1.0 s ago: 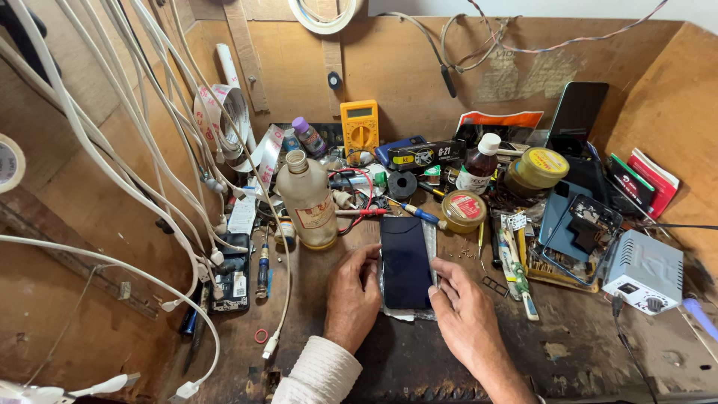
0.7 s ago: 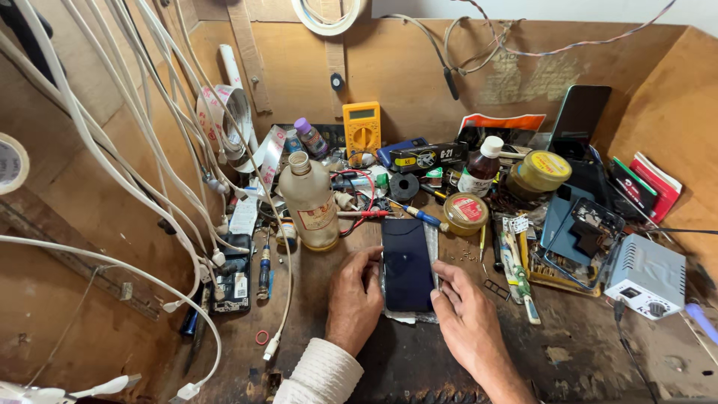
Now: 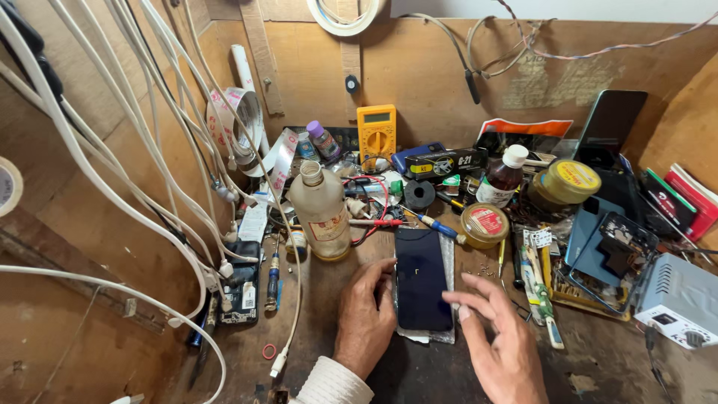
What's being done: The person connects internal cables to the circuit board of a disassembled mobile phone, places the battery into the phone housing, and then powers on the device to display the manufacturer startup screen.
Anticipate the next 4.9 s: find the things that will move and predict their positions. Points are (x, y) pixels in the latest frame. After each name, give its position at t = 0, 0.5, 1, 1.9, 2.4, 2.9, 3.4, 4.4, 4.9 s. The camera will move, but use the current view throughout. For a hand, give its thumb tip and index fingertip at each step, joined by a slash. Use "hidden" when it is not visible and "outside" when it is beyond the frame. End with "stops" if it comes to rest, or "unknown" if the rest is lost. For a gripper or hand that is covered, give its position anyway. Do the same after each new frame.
right hand: (465, 311)/(468, 280) (453, 285)/(456, 253) (468, 315)/(474, 286) (464, 316)/(472, 291) stops

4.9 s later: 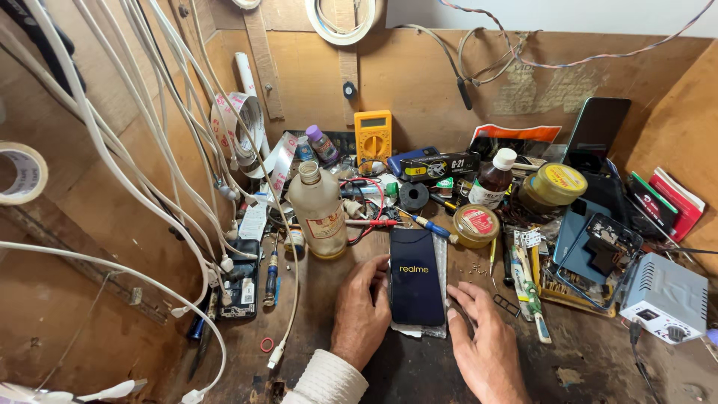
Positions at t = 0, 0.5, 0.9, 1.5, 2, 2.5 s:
left hand: (385, 279)/(387, 258) (395, 285)/(386, 250) (389, 282)/(386, 251) (379, 283)/(383, 250) (390, 275)/(386, 242) (382, 278)/(384, 249)
right hand: (452, 310)/(465, 287) (444, 306)/(446, 276) (437, 305)/(425, 282) (441, 280)/(446, 245) (434, 285)/(438, 254) (443, 280)/(452, 247)

